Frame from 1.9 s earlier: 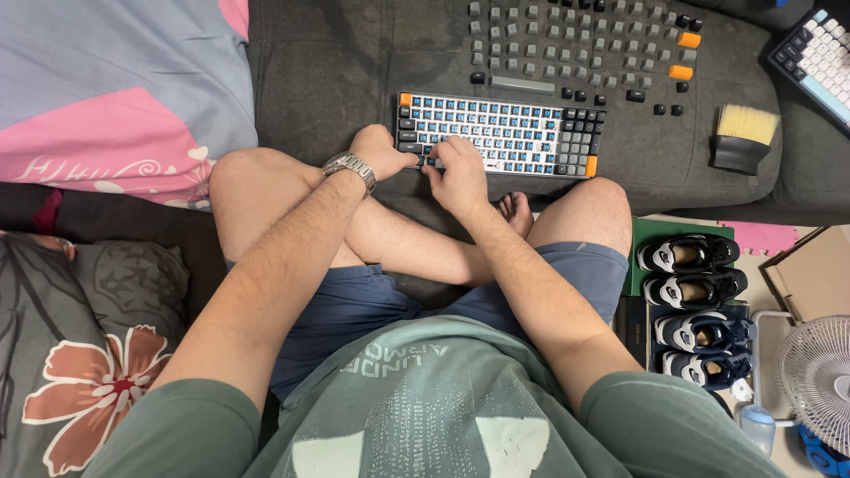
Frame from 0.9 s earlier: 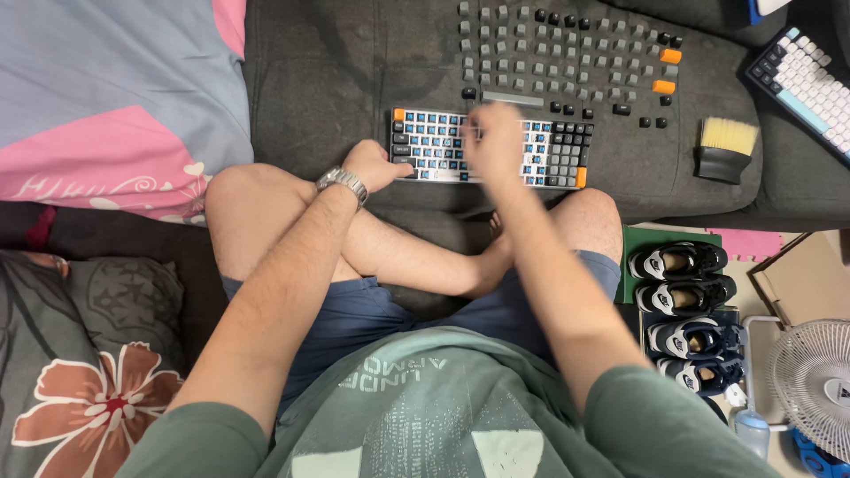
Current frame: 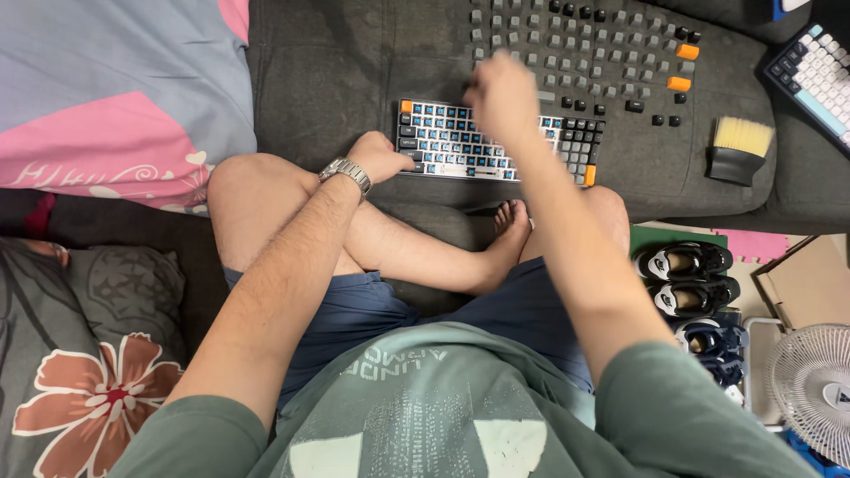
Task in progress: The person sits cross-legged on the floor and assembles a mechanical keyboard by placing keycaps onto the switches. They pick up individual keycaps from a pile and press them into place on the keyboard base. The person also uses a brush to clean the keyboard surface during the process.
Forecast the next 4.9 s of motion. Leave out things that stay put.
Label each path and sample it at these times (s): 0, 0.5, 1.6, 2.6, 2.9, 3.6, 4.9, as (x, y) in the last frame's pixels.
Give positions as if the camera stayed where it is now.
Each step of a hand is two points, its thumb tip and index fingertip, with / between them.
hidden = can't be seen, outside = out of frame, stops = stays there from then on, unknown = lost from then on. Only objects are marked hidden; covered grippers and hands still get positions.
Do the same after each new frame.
black keycap: (469, 88) (432, 165) (431, 165) (436, 168) (433, 168) hidden (429, 173)
left hand: (411, 165)/(393, 159) (420, 164)/(395, 162) (421, 163)/(400, 161) (427, 172)/(394, 156) (427, 172)/(399, 163) (424, 171)/(394, 159) (356, 60)/(360, 71)
right hand: (472, 95)/(480, 87) (436, 174)/(437, 160) (433, 175)/(434, 162) (436, 176)/(435, 167) (434, 173)/(434, 167) (534, 130)/(543, 124) (517, 28)/(520, 12)

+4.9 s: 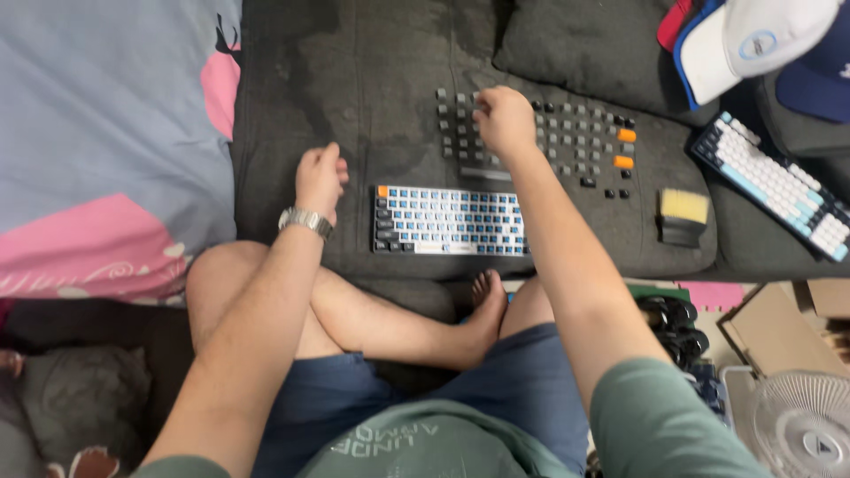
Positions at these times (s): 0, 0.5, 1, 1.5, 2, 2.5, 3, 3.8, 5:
gray keycap: (441, 93) (445, 83) (407, 167) (395, 182) (395, 183) (391, 186) hidden hidden (393, 184)
gray keycap: (442, 109) (442, 109) (442, 109) (442, 109) (442, 109) (442, 109) (442, 109) (442, 109) (422, 177)
left hand: (337, 146)/(340, 153) (374, 167)/(371, 188) (375, 171)/(375, 190) (388, 181)/(382, 188) (389, 186)/(376, 187) (389, 187)/(374, 189) (388, 187)/(373, 187) (388, 180)/(376, 184) (371, 170)/(370, 189)
right hand: (478, 115)/(480, 103) (451, 88)/(448, 77) (410, 173)/(411, 160) (395, 191)/(392, 179) (395, 193)/(395, 180) (395, 191)/(395, 186) (408, 190)/(409, 186) (452, 137)/(454, 129) (422, 182)/(422, 172)

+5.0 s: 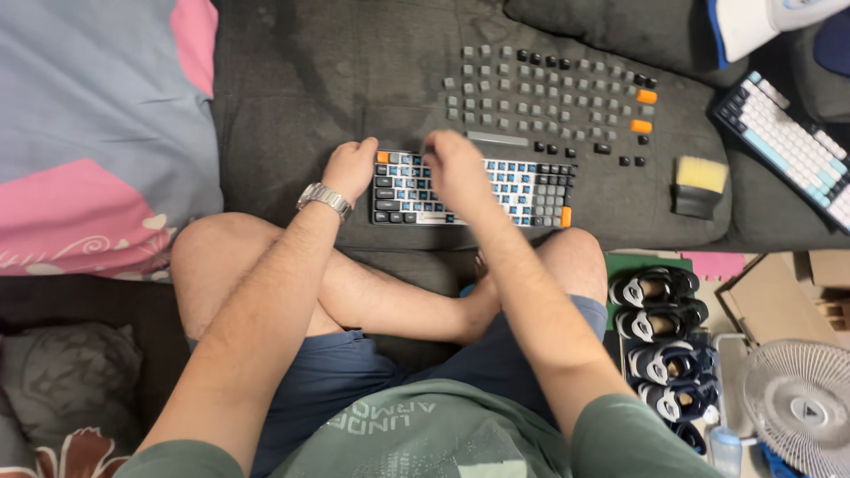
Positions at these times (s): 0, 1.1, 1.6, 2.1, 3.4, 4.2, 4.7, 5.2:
gray keycap: (428, 149) (400, 167) (400, 168) (404, 171) (428, 167) (404, 168) stops
left hand: (371, 139)/(370, 160) (379, 148)/(379, 160) (394, 167)/(383, 159) stops
right hand: (428, 155)/(428, 144) (401, 173)/(408, 159) (401, 173)/(413, 153) (404, 178)/(414, 159) (424, 170)/(430, 155) (404, 178)/(404, 166) stops

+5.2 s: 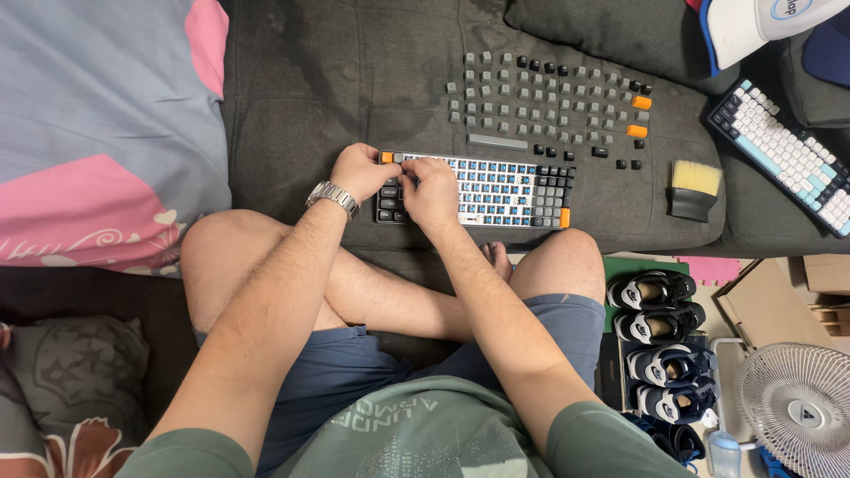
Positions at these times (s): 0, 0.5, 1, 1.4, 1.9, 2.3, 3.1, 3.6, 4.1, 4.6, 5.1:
gray keycap: (452, 88) (452, 88) (452, 88) (452, 88) (452, 88) (452, 88) (452, 88) (443, 92) (414, 157) (406, 180) (422, 176)
left hand: (398, 170)/(385, 161) (398, 169)/(382, 160) (398, 168)/(382, 162) (376, 142)/(380, 159) (373, 138)/(379, 160) (367, 135)/(378, 151) (367, 136)/(380, 152) (368, 134)/(379, 150) (396, 148)/(393, 161) (363, 155)/(367, 161) (389, 155)/(390, 162)
right hand: (403, 179)/(405, 170) (408, 176)/(411, 174) (420, 174)/(423, 172) (467, 122)/(472, 116) (475, 91)/(477, 78) (470, 83)/(464, 69) (465, 70)/(456, 61) (448, 101)/(447, 93) (418, 175)/(414, 168) (405, 190)/(404, 183) (418, 184)/(421, 175)

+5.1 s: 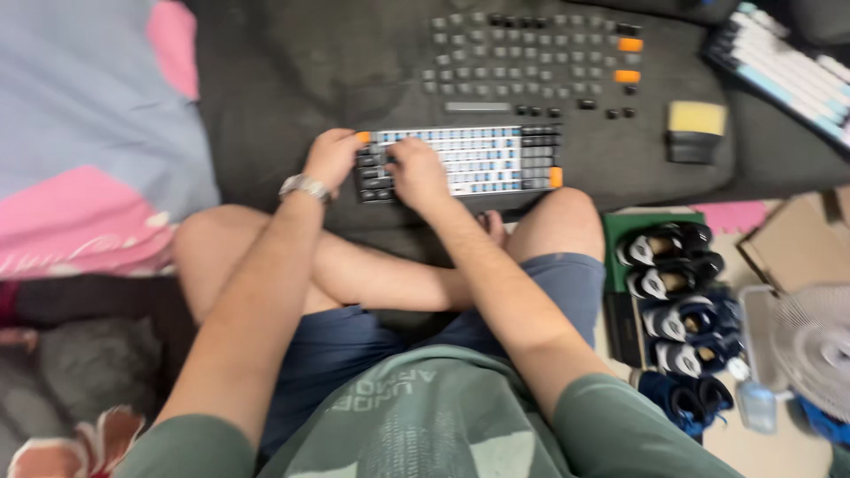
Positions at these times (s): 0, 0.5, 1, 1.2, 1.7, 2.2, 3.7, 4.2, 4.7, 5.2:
gray keycap: (429, 74) (429, 74) (429, 74) (429, 74) (429, 74) (429, 74) (419, 128) (386, 167) stops
left hand: (358, 140)/(361, 148) (371, 158)/(356, 137) (375, 159)/(357, 138) (373, 158)/(355, 137) (376, 160)/(355, 139) (370, 146)/(359, 144) (351, 120)/(358, 129) (371, 158)/(358, 135) (378, 166)/(358, 136) (365, 157)/(356, 135)
right hand: (390, 168)/(391, 157) (381, 164)/(381, 154) (382, 164)/(382, 156) (384, 165)/(384, 155) (384, 165)/(382, 160) (428, 89)/(437, 85) (409, 128)/(419, 133) (378, 169)/(392, 168) (390, 176)/(390, 165) (386, 175)/(389, 165)

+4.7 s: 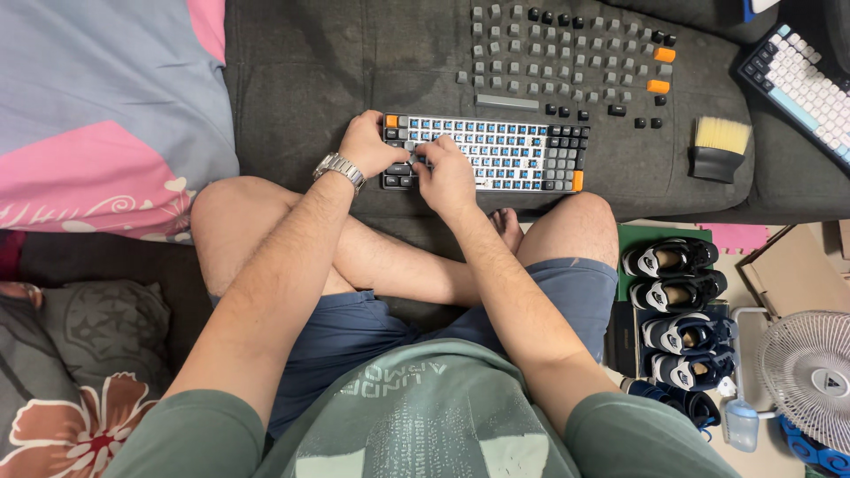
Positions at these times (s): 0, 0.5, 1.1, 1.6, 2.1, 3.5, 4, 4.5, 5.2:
yellow-bristled cleaning brush: (719, 149) (719, 149) (719, 149) (719, 149) (719, 149) (719, 149) (719, 149) (716, 154) (473, 153)
gray keycap: (461, 77) (461, 77) (461, 77) (461, 77) (461, 77) (451, 154) (420, 114) (397, 87) (403, 71)
left hand: (405, 156)/(388, 123) (394, 146)/(387, 123) (407, 158)/(386, 123) (406, 160)/(383, 124) (407, 150)/(385, 122) (404, 141)/(376, 93) (418, 122)/(421, 111) (391, 98)/(395, 80) (395, 181)/(411, 92)
right hand: (417, 168)/(419, 156) (414, 166)/(418, 156) (418, 165)/(417, 157) (418, 167)/(417, 164) (476, 82)/(476, 63) (453, 159)/(456, 147) (479, 150)/(493, 121) (713, 154)/(708, 172) (491, 161)/(497, 129)

